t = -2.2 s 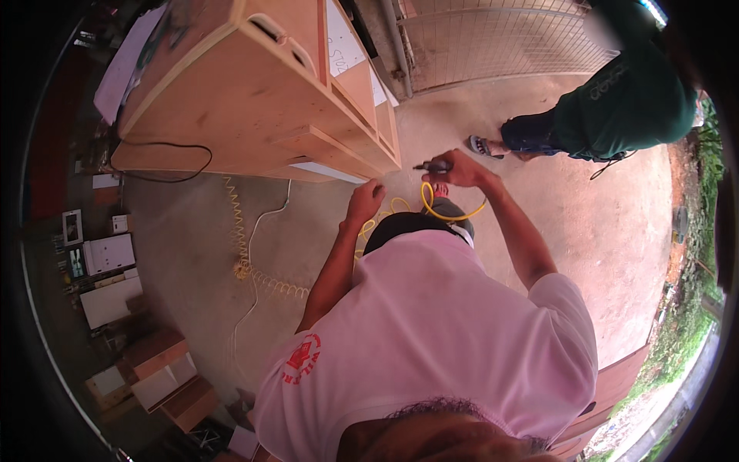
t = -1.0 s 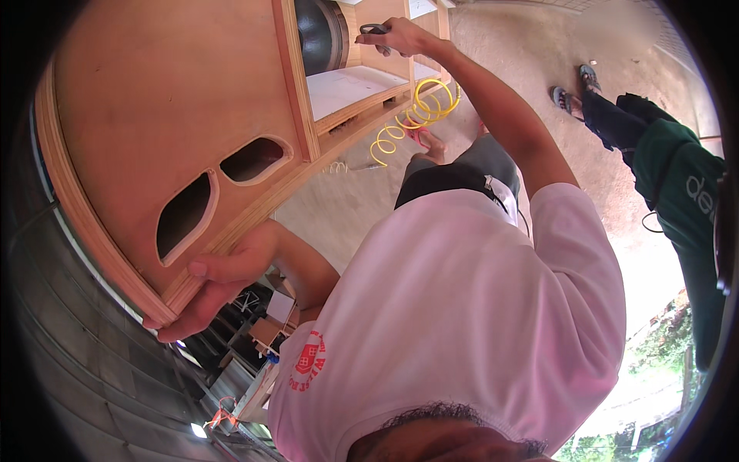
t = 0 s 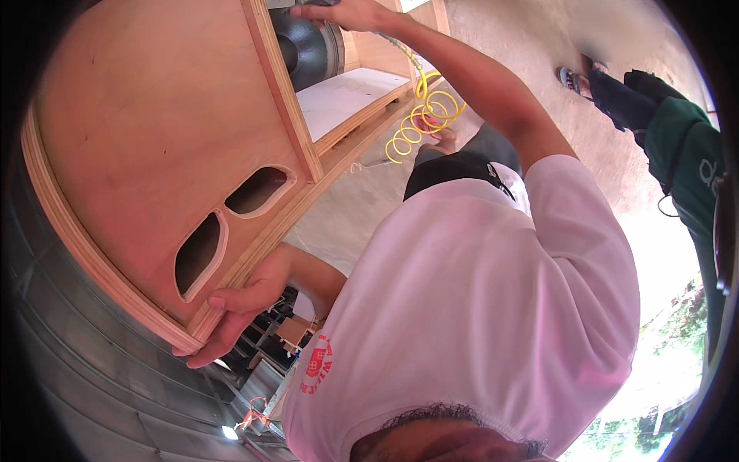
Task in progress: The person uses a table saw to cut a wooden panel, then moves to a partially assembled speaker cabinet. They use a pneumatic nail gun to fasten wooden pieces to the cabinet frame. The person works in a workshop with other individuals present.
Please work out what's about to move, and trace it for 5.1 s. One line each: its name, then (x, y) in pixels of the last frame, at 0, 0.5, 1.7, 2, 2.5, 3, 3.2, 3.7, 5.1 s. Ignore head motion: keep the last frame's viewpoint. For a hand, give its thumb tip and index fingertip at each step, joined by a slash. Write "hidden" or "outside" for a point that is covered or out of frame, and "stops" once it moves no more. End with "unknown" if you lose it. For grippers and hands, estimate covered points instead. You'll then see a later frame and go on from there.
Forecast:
dark gray air blow gun: (319, 2) (349, 48) (356, 46) (358, 45) outside outside outside outside (436, 106)
yellow coiled air hose: (425, 115) (418, 119) (419, 114) (420, 119) (423, 122) (416, 134) (417, 126) (415, 126) (431, 144)
left hand: (202, 300)/(177, 361) (202, 293)/(179, 355) (202, 292)/(178, 350) (207, 297)/(178, 351) (210, 294)/(175, 348) (211, 296)/(177, 347) (211, 292)/(172, 345) (213, 299)/(180, 348) (207, 294)/(169, 343)
right hand: (297, 12)/(316, 21) (344, 55)/(358, 50) (355, 0)/outside (344, 65)/(360, 61) (355, 8)/(371, 5) outside outside outside (426, 115)/(428, 105)

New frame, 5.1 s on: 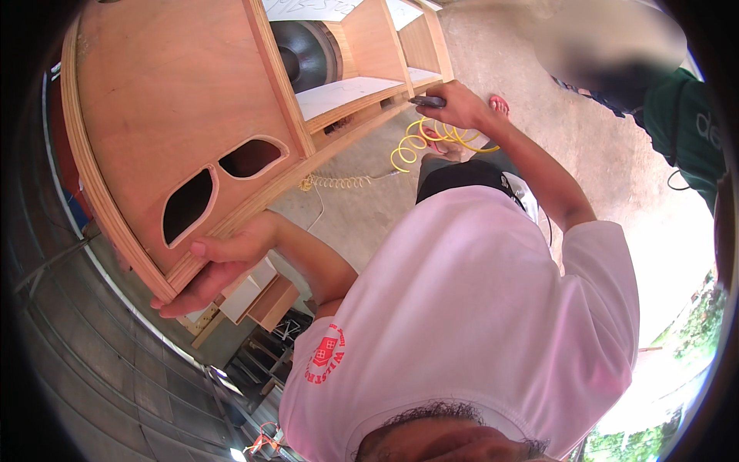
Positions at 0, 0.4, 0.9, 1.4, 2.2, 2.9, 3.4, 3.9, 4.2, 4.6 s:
dark gray air blow gun: (428, 102) (381, 108) (359, 94) (400, 89) (397, 97) (402, 97) (411, 89) (416, 93) (419, 93) (420, 96)
yellow coiled air hose: (427, 139) (412, 149) (426, 139) (443, 143) (431, 135) stops
left hand: (189, 245)/(150, 306) (183, 243)/(152, 305) (182, 237)/(149, 300) (174, 233)/(145, 301) (178, 237)/(147, 298) stops
right hand: (419, 109)/(422, 102) (373, 125)/(382, 118) (373, 110)/(373, 100) (404, 104)/(402, 93) (406, 108)/(404, 99) (410, 107)/(410, 100) (413, 102)/(410, 94) (416, 108)/(411, 98) stops

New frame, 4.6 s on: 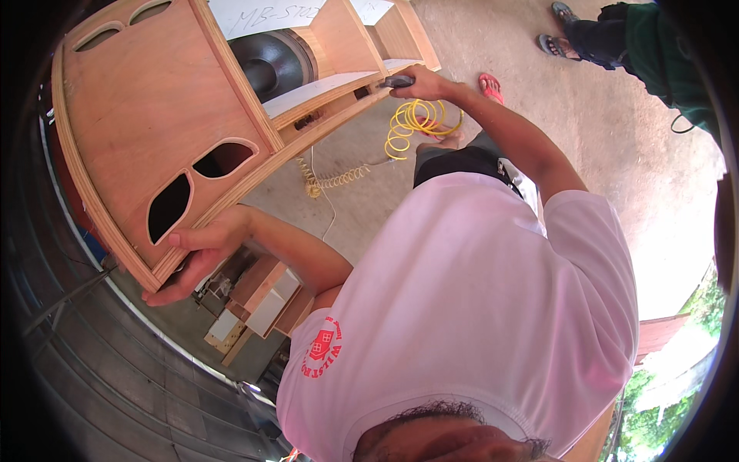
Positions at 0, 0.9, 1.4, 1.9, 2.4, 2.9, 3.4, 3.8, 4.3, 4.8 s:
dark gray air blow gun: (397, 82) (391, 86) (388, 84) (387, 86) (295, 42) (351, 28) (334, 38) (406, 20) (451, 79) (464, 54)
yellow coiled air hose: (416, 121) (415, 122) (411, 120) (410, 121) (393, 108) (416, 97) (408, 94) (425, 98) (439, 120) (444, 105)
left hand: (163, 235)/(144, 298) (165, 235)/(144, 298) (165, 234)/(145, 302) (166, 236)/(143, 299) (163, 236)/(146, 304) (164, 237)/(145, 303) (165, 240)/(150, 308) (158, 239)/(148, 311) (527, 143)/(532, 131) (425, 138)/(421, 135)
right hand: (393, 96)/(392, 87) (388, 97)/(390, 90) (386, 95)/(389, 89) (385, 98)/(388, 92) (292, 62)/(312, 59) (353, 35)/(367, 29) (332, 49)/(349, 44) (398, 31)/(414, 35) (445, 86)/(455, 86) (455, 60)/(459, 69)

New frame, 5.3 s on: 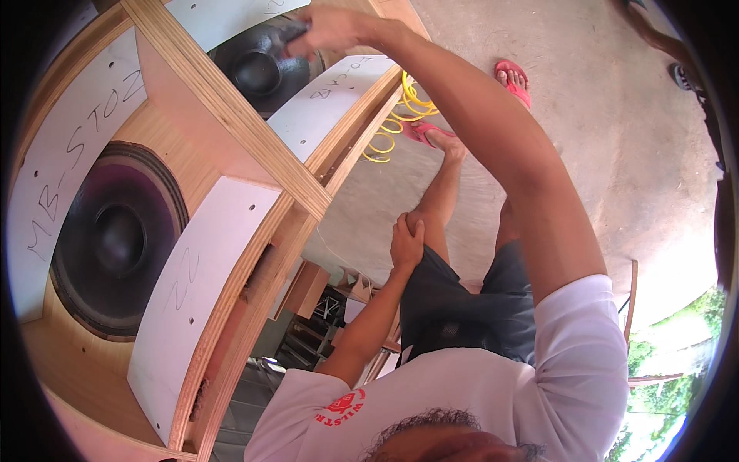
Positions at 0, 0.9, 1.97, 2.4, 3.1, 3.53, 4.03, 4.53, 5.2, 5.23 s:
dark gray air blow gun: (296, 32) (274, 62) (343, 24) (380, 126) (423, 67) (425, 98) (428, 303) (414, 280) (440, 250) (441, 243)
yellow coiled air hose: (398, 115) (401, 110) (404, 117) (409, 167) (420, 135) (414, 152) (399, 259) (395, 245) (387, 224) (384, 220)
left hand: (420, 222)/(403, 213) (427, 221)/(409, 212) (424, 216)/(406, 207) (424, 215)/(406, 207) (424, 212)/(406, 204) (425, 211)/(408, 205) (415, 155)/(421, 164) (412, 198)/(413, 198) (454, 236)/(442, 222) (452, 236)/(440, 221)
right hand: (291, 56)/(301, 53) (277, 77)/(280, 62) (340, 40)/(359, 35) (371, 149)/(376, 141) (421, 80)/(427, 74) (416, 117)/(422, 104) (434, 320)/(435, 301) (423, 305)/(430, 279) (456, 270)/(453, 245) (452, 261)/(450, 237)

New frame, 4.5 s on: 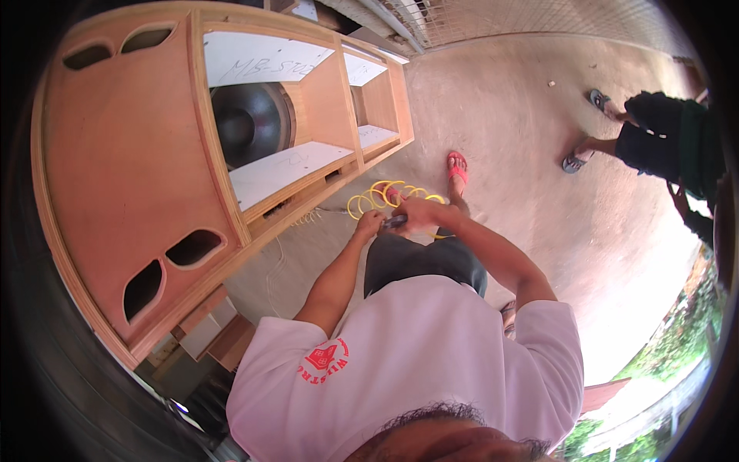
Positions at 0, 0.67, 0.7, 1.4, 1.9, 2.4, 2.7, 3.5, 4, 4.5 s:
dark gray air blow gun: (395, 221) (405, 223) (406, 221) (332, 263) (391, 264) (452, 282) (456, 268) (421, 339) (336, 339) (316, 355)
yellow coiled air hose: (390, 198) (379, 204) (376, 204) (340, 271) (348, 279) (382, 284) (374, 259) (380, 309) (355, 311) (362, 319)
left hand: (384, 215)/(384, 219) (409, 235)/(402, 228) (408, 234)/(401, 227) (342, 270)/(332, 261) (388, 280)/(389, 262) (453, 296)/(450, 280) (455, 282)/(445, 268) (417, 354)/(428, 339) (339, 356)/(341, 346) (327, 363)/(332, 356)
right hand: (399, 233)/(402, 226) (414, 233)/(412, 223) (412, 230)/(411, 220) (344, 260)/(360, 255) (429, 212)/(437, 205) (466, 206)/(466, 201) (448, 213)/(448, 208) (440, 221)/(438, 218) (412, 263)/(414, 253) (397, 355)/(405, 346)

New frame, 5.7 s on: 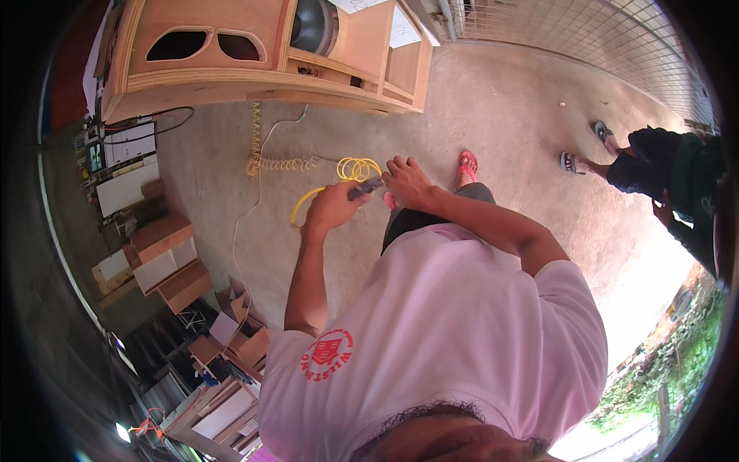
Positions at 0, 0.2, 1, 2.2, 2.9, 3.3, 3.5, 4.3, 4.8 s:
dark gray air blow gun: (365, 187) (388, 185) (434, 220) (327, 227) (337, 218) (339, 209) (342, 209) (273, 195) hidden
yellow coiled air hose: (352, 173) (332, 180) (376, 185) (305, 250) (320, 225) (340, 213) (342, 209) (318, 190) (267, 238)
left hand: (370, 200)/(360, 194) (394, 197)/(384, 188) (435, 233)/(434, 215) (331, 235)/(333, 232) (341, 228)/(339, 229) (346, 213)/(345, 222) (350, 209)/(346, 218) (266, 193)/(281, 191) (190, 368)/(185, 345)
right hand: (395, 190)/(390, 181) (395, 183)/(394, 175) (420, 164)/(420, 160) (390, 203)/(396, 197) (389, 210)/(396, 207) (439, 192)/(444, 189) (467, 195)/(472, 195) (482, 188)/(481, 189) (480, 178)/(481, 179)

